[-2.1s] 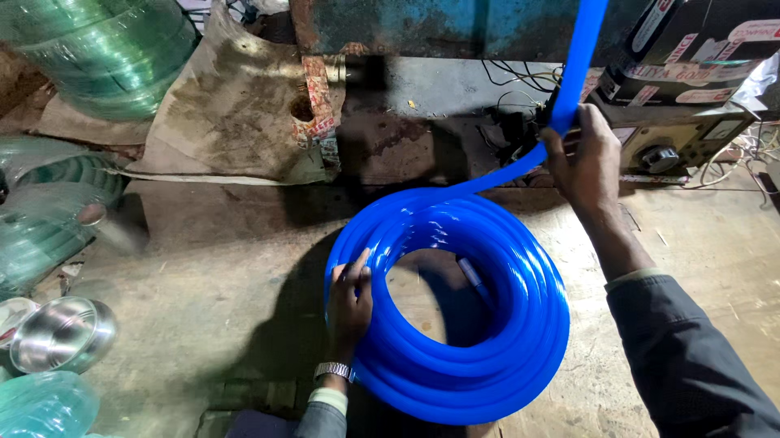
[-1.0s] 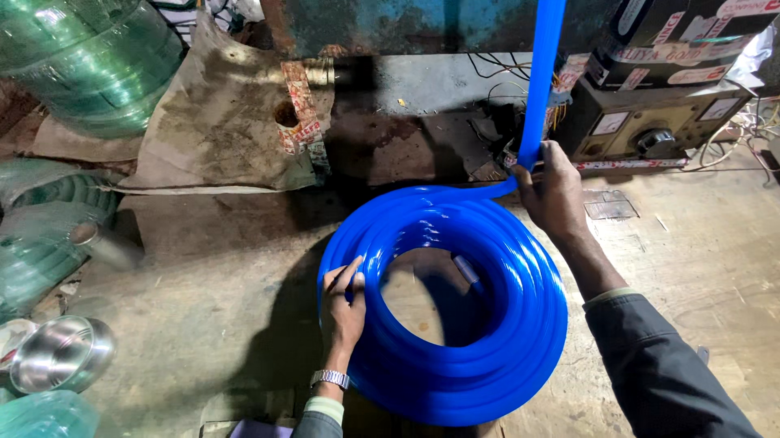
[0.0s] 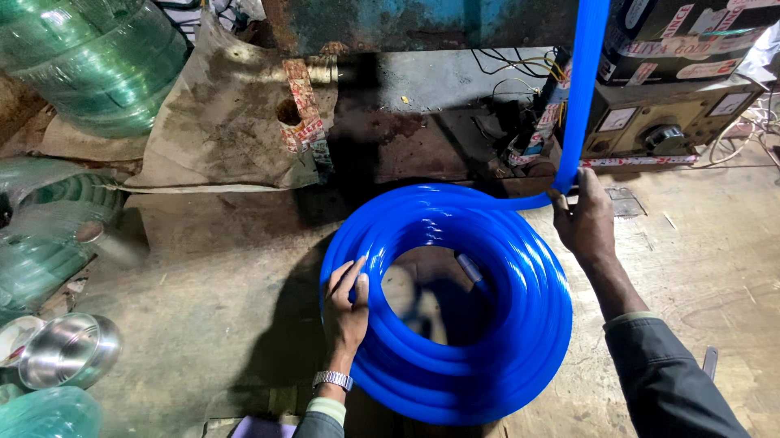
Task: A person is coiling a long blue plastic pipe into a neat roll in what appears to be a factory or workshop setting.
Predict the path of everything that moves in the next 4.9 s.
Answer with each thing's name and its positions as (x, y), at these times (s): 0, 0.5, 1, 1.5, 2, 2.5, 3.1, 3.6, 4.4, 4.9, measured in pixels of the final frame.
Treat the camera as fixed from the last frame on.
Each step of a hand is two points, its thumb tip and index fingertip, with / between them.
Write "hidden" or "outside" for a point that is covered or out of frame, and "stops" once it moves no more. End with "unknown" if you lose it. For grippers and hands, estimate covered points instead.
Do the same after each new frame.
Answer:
left hand: (363, 275)/(364, 256) (360, 275)/(362, 255) (363, 277)/(362, 256) (361, 280)/(362, 262) (367, 291)/(363, 271) (368, 303)/(364, 281) (372, 303)/(364, 282) (400, 271)/(397, 254) (482, 226)/(481, 207) (449, 268)/(462, 249)
right hand: (553, 190)/(568, 175) (541, 209)/(556, 194) (533, 226)/(550, 214) (564, 188)/(594, 145) (570, 240)/(582, 221) (566, 266)/(589, 248) (539, 285)/(563, 271) (526, 292)/(547, 274) (526, 307)/(523, 286) (550, 303)/(541, 284)

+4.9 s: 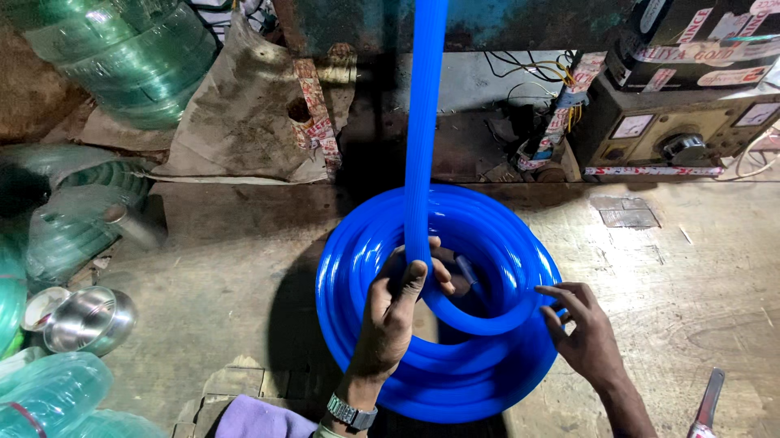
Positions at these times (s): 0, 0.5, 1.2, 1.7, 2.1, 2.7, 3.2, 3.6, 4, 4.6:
left hand: (420, 262)/(440, 246) (433, 289)/(458, 281) (457, 313)/(488, 336) (440, 319)/(474, 326) (475, 344)/(473, 367) (455, 335)/(449, 367) (439, 333)/(436, 375) (379, 296)/(379, 293) (350, 266)/(363, 272) (339, 266)/(357, 280)
right hand: (543, 309)/(535, 289) (527, 292)/(541, 273) (534, 297)/(542, 280) (533, 306)/(539, 281) (536, 309)/(539, 281) (523, 340)/(539, 299) (517, 347)/(540, 310) (482, 378)/(482, 367) (478, 389)/(469, 374) (477, 395)/(471, 383)

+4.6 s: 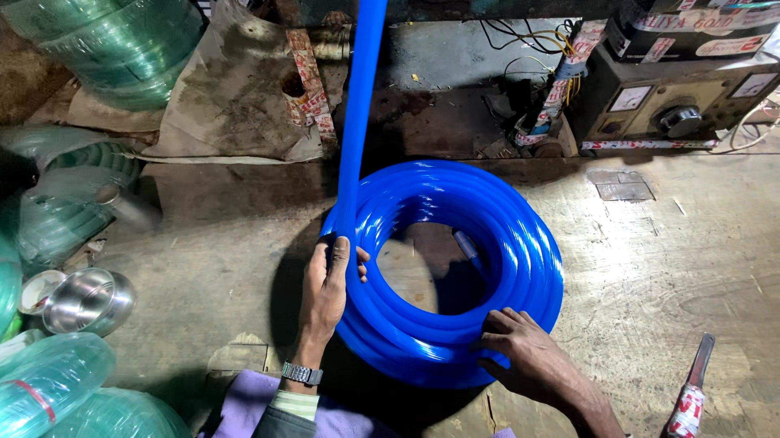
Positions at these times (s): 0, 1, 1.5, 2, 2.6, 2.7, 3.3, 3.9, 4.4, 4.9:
left hand: (342, 238)/(360, 253) (331, 247)/(345, 243) (332, 246)/(343, 247) (335, 247)/(347, 258) (345, 233)/(329, 215) (343, 236)/(329, 218) (348, 234)/(337, 217) stops
right hand: (478, 363)/(472, 352) (438, 360)/(431, 350) (425, 354)/(416, 336) (418, 349)/(402, 331) (387, 339)/(376, 320) (389, 341)/(377, 321) (391, 340)/(376, 318) (379, 274)/(387, 266) (408, 36)/outside (454, 45)/(470, 29)

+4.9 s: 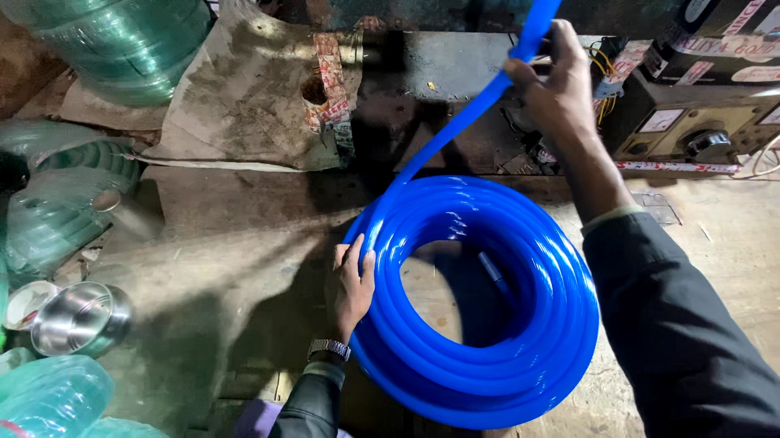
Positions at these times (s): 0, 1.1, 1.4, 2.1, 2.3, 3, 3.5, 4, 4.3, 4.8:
left hand: (368, 254)/(362, 236) (374, 249)/(382, 236) (374, 246)/(385, 233) (377, 238)/(388, 224) (376, 234)/(386, 222) (360, 241)/(373, 228) (369, 252)/(376, 234) (364, 235)/(374, 221) (402, 210)/(411, 196) (597, 74)/(548, 25)
right hand: (506, 62)/(527, 46) (576, 131)/(595, 109) (547, 143)/(564, 124) (555, 166)/(571, 148) (572, 171)/(588, 154) (559, 194)/(585, 182) (557, 207)/(585, 196) (563, 202)/(584, 189) (595, 180)/(634, 137) (552, 218)/(562, 192)

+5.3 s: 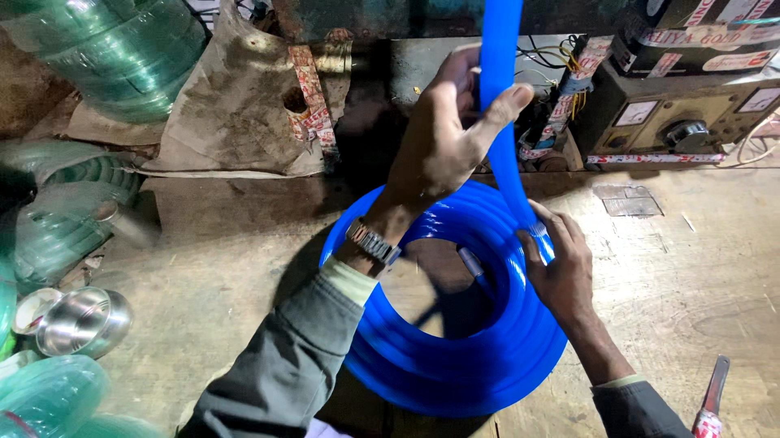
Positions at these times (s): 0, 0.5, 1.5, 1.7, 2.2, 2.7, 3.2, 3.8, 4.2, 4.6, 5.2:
left hand: (525, 92)/(510, 70) (483, 146)/(506, 140) (567, 237)/(571, 249) (551, 236)/(551, 282) (539, 265)/(543, 311) (538, 283)/(544, 322) (547, 305)/(553, 334) (531, 278)/(546, 292) (481, 195)/(445, 169) (446, 245)/(465, 248) (443, 276)/(470, 250)
right hand: (522, 231)/(529, 202) (547, 277)/(553, 249) (567, 253)/(563, 247) (561, 256)/(569, 239) (579, 258)/(582, 237) (557, 274)/(558, 258) (555, 282)/(556, 262) (555, 287)/(561, 266) (551, 285)/(564, 265) (554, 301)/(569, 278) (554, 305)/(565, 277)

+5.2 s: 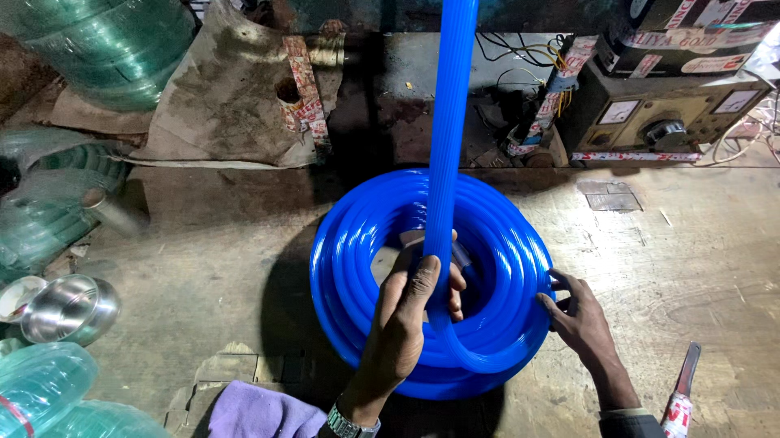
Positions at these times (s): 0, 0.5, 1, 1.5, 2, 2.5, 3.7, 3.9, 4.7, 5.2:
left hand: (432, 259)/(458, 235) (420, 276)/(450, 275) (427, 276)/(429, 282) (411, 287)/(419, 287) (397, 268)/(402, 293) (342, 237)/(353, 234) (317, 253)/(344, 246) (331, 252)/(340, 279) (323, 256)/(326, 264) (328, 258)/(326, 264)
right hand: (537, 293)/(549, 268) (535, 311)/(547, 277) (498, 361)/(492, 346) (495, 379)/(493, 361) (491, 376)/(486, 360) (469, 385)/(469, 366) (447, 388)/(451, 366) (425, 379)/(419, 358) (393, 374)/(385, 355) (391, 369)/(381, 349)

